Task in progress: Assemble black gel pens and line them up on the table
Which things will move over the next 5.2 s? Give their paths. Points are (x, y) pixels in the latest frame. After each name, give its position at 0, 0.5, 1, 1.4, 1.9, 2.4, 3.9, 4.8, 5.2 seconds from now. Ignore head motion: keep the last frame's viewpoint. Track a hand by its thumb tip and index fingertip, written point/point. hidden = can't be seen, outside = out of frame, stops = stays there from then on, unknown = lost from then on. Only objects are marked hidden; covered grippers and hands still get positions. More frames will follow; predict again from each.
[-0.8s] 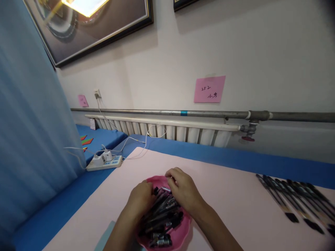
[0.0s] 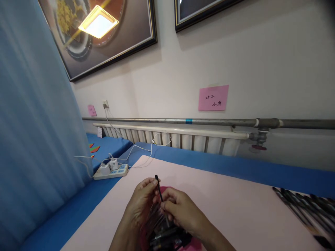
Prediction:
black ink refill: (161, 195) (180, 178) (179, 178) (178, 178) (176, 179) (183, 174) (187, 171) hidden hidden
clear gel pen barrel: hidden hidden hidden hidden hidden (160, 203) (170, 191) (153, 190) (147, 187)
left hand: (159, 179)/(158, 183) (168, 199)/(168, 202) (166, 212)/(167, 214) (161, 211)/(168, 213) (161, 219)/(165, 220) (166, 190)/(167, 194) (170, 194)/(175, 194) (154, 176)/(157, 174) (148, 174)/(151, 172)
right hand: (165, 206)/(161, 204) (184, 188)/(184, 189) (183, 188)/(183, 189) (183, 188)/(182, 190) (181, 189)/(181, 191) (182, 177)/(182, 182) (184, 172)/(183, 177) (191, 198)/(188, 205) (197, 208)/(191, 209)

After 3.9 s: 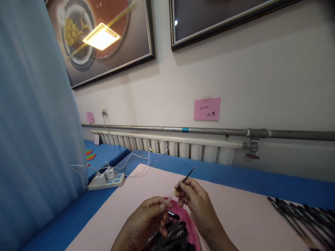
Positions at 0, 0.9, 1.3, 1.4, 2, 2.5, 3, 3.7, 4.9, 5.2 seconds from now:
clear gel pen barrel: (167, 202) (149, 201) (143, 198) (142, 198) (139, 197) (148, 204) (166, 216) (165, 214) (146, 201) (138, 200)
left hand: (166, 205)/(172, 205) (151, 186)/(153, 184) (145, 183)/(148, 182) (144, 183)/(147, 182) (141, 183)/(145, 181) (152, 188)/(156, 189) (170, 206)/(174, 208) (170, 211)/(172, 209) (152, 186)/(155, 187) (143, 182)/(145, 183)
right hand: (180, 182)/(179, 187) (188, 209)/(185, 217) (194, 221)/(188, 222) (191, 214)/(187, 217) (194, 247)/(186, 241) (185, 215)/(184, 224) (182, 187)/(185, 191) (177, 190)/(180, 187) (174, 195)/(173, 197) (170, 234)/(159, 235)

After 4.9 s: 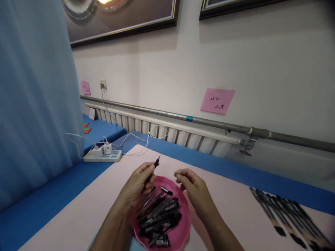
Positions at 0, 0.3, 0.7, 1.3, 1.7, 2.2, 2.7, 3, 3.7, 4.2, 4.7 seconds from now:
clear gel pen barrel: (148, 177) (139, 175) (136, 175) (139, 175) (140, 173) (150, 173) (150, 168) (150, 168) (154, 167) stops
black pen end plug: hidden hidden hidden hidden hidden hidden (158, 180) (158, 179) (164, 178) (165, 178) (166, 178)
left hand: (156, 164)/(157, 166) (146, 160)/(147, 161) (143, 159)/(145, 161) (144, 160)/(147, 161) (144, 160)/(147, 162) (150, 165)/(150, 164) (147, 161)/(146, 160) (148, 162)/(147, 161) (151, 162)/(149, 163) stops
right hand: (176, 175)/(174, 176) (165, 206)/(155, 206) (175, 213)/(163, 217) (167, 205)/(159, 212) (166, 196)/(163, 202) (166, 198)/(159, 199) (158, 181)/(158, 183) (158, 180)/(158, 183) (163, 179)/(162, 179) (162, 177)/(164, 177) (167, 179)/(164, 181)

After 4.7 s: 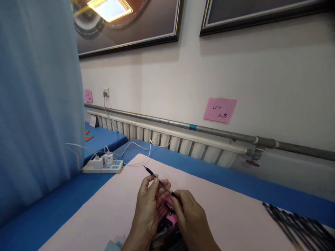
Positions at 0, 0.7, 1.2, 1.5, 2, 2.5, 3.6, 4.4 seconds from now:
clear gel pen barrel: (162, 183) (161, 184) (158, 183) (159, 184) (160, 184) (160, 185) (159, 187) (145, 186)
left hand: (159, 177)/(156, 178) (159, 177)/(156, 179) (157, 177)/(154, 178) (157, 177)/(155, 178) (158, 176)/(156, 178) (158, 177)/(156, 179) (157, 177)/(154, 178) (146, 173)/(149, 173)
right hand: (175, 197)/(171, 198) (171, 196)/(173, 208) (167, 198)/(171, 203) (169, 198)/(168, 201) (168, 200)/(169, 203) (169, 195)/(165, 208) (171, 194)/(171, 207) (167, 207)/(164, 214)

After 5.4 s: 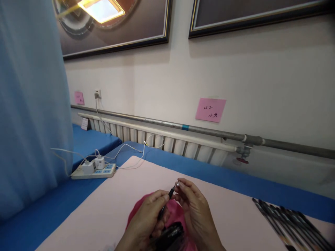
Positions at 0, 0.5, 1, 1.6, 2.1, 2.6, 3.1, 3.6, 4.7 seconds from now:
clear gel pen barrel: (164, 206) (164, 208) (165, 207) (169, 211) outside outside outside outside outside
left hand: (169, 193)/(173, 200) (169, 194)/(172, 202) (169, 192)/(170, 200) (174, 194)/(175, 201) outside outside outside outside (204, 239)/(201, 228)
right hand: (180, 183)/(179, 180) (177, 184)/(177, 182) (175, 184)/(174, 179) (178, 186)/(173, 183) (252, 248)/(241, 248) outside outside outside outside

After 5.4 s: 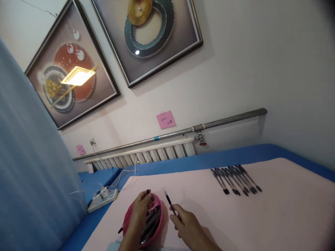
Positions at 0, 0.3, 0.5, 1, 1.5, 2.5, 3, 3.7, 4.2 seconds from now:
clear gel pen barrel: (173, 209) (170, 217) (170, 218) (170, 220) (168, 219) (193, 194) (199, 189) (209, 183) (209, 183)
bunch of black pens: hidden hidden hidden hidden hidden (151, 218) (151, 217) (151, 215) (144, 211)
right hand: (171, 214)/(170, 215) (170, 222)/(168, 226) (172, 223)/(169, 227) (173, 226)/(169, 229) (174, 229)/(171, 238) (193, 196)/(190, 185) (192, 188)/(188, 184) (192, 191)/(189, 188) (187, 199)/(187, 197)

